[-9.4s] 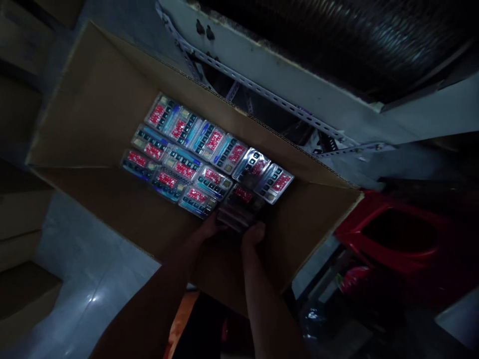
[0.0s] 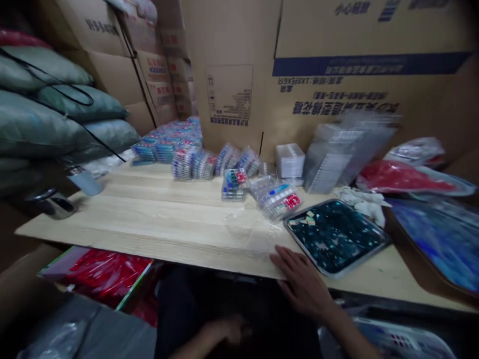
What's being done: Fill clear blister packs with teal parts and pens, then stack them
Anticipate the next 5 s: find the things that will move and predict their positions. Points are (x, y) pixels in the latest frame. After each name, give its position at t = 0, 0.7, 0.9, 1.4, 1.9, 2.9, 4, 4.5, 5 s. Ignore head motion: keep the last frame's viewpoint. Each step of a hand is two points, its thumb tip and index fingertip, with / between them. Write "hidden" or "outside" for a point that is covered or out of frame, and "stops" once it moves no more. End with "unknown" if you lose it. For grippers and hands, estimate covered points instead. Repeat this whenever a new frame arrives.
stack of blister packs with teal and red parts: (234, 184) (234, 184) (235, 186) (236, 185) (209, 193) (127, 201) (161, 196) stops
stack of clear blister packs with pens and red parts: (279, 201) (279, 201) (279, 201) (279, 201) (279, 201) (279, 201) (289, 195) (290, 192) (295, 194)
left hand: (240, 304)/(230, 298) (232, 198)/(238, 188) (226, 196)/(234, 189) (245, 201)/(231, 186) (214, 212)/(202, 194) (170, 205)/(148, 190) (289, 213)/(276, 179) (284, 204)/(270, 179) (290, 216)/(277, 184)
right hand: (280, 281)/(270, 257) (279, 283)/(270, 257) (280, 282)/(271, 257) (281, 282)/(271, 258) (280, 283)/(269, 260) (246, 273)/(244, 249) (296, 193)/(292, 188) (312, 213)/(306, 205) (319, 210)/(313, 208)

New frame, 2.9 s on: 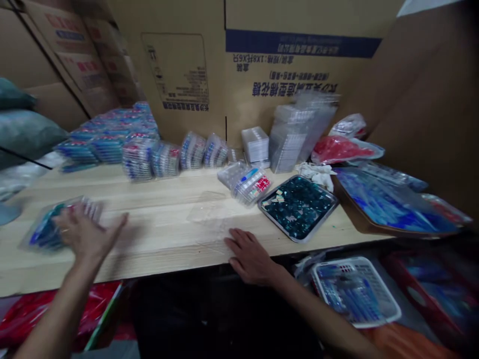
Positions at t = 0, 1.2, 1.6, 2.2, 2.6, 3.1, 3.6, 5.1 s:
stack of blister packs with teal and red parts: (61, 223) (109, 209) stops
single clear blister pack with blue pen and red parts: hidden hidden hidden (257, 178) (259, 179) (222, 200) (217, 219) (217, 219)
left hand: (130, 214)/(94, 203) (262, 197)/(246, 166) (257, 189)/(240, 167) (263, 199)/(247, 171) (261, 194)/(257, 167) (227, 213)/(208, 191) (262, 212)/(263, 214) (288, 231)/(286, 229)
right hand: (231, 263)/(226, 241) (266, 177)/(262, 172) (282, 193)/(276, 186) (287, 189)/(281, 188) (281, 197)/(276, 195) (285, 189)/(281, 191) (265, 206)/(264, 202) (297, 220)/(289, 215)

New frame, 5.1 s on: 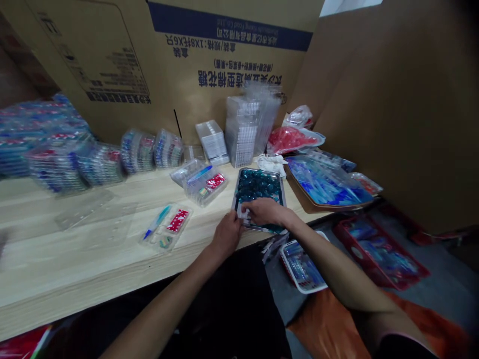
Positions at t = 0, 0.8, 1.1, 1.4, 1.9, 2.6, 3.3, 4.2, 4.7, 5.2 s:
left hand: (244, 227)/(243, 225) (230, 223)/(230, 222) (222, 213)/(230, 210) (209, 230)/(217, 224) (158, 244)/(165, 245) (159, 249)/(158, 248) (151, 238)/(153, 231) (160, 235)/(163, 226) (141, 239)/(141, 234) (157, 251)/(167, 249)
right hand: (251, 215)/(245, 211) (261, 194)/(262, 198) (264, 226)/(255, 216) (256, 223)/(255, 220) (214, 225)/(211, 221) (197, 239)/(188, 241) (171, 255)/(164, 251) (164, 237)/(167, 241) (214, 224)/(208, 222) (211, 220)/(207, 222)

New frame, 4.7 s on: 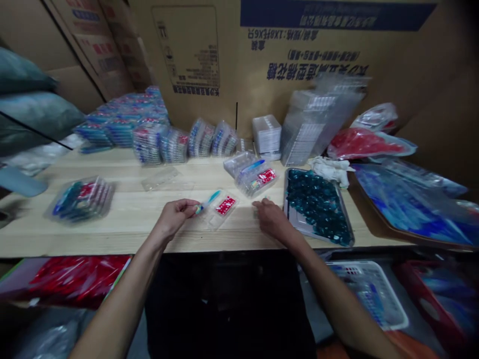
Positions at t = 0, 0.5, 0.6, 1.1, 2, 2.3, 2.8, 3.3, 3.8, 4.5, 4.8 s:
single clear blister pack with blue pen and red parts: (217, 208) (217, 208) (217, 208) (217, 208) (209, 210) (205, 213) (196, 208) (154, 238) (135, 214) (149, 208) (149, 208)
empty clear blister shell: hidden hidden hidden hidden hidden hidden (165, 199) (196, 214) (191, 211) (224, 229) (235, 230)
left hand: (202, 210)/(201, 206) (210, 224)/(218, 225) (210, 222)/(218, 223) (200, 219)/(207, 216) (196, 236)/(208, 226) (186, 237)/(199, 227) (182, 232)/(201, 219) (150, 262)/(161, 246) (133, 230)/(145, 219) (217, 252)/(215, 246) (215, 240)/(218, 229)
right hand: (261, 214)/(254, 211) (258, 210)/(254, 210) (251, 211)/(246, 211) (214, 219)/(214, 219) (250, 217)/(249, 211) (225, 220)/(219, 207) (250, 222)/(242, 209) (217, 218)/(205, 205) (204, 221)/(197, 214) unknown

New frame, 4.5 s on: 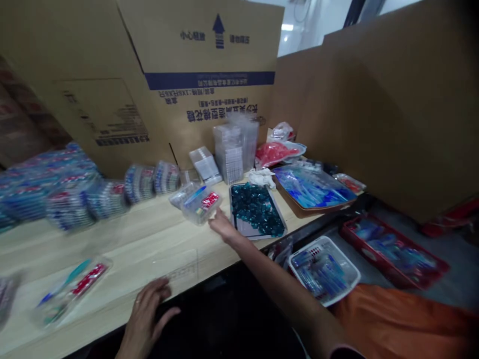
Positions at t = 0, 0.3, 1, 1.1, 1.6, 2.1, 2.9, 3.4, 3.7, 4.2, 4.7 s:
empty clear blister shell: (178, 271) (187, 267) (207, 245) (206, 244) (204, 242) (194, 238) stops
small teal plastic part: hidden hidden hidden hidden hidden (209, 238) (196, 245) (198, 250) (198, 254) (194, 253) (185, 249)
left hand: (172, 302)/(168, 296) (162, 290)/(164, 275) (192, 241)/(189, 233) (189, 239)/(185, 228) (191, 254)/(197, 251) (204, 242)/(205, 236) (196, 240)/(197, 238) (202, 250)/(202, 245) (195, 251)/(198, 249) (190, 254)/(189, 250) (184, 253)/(184, 248)

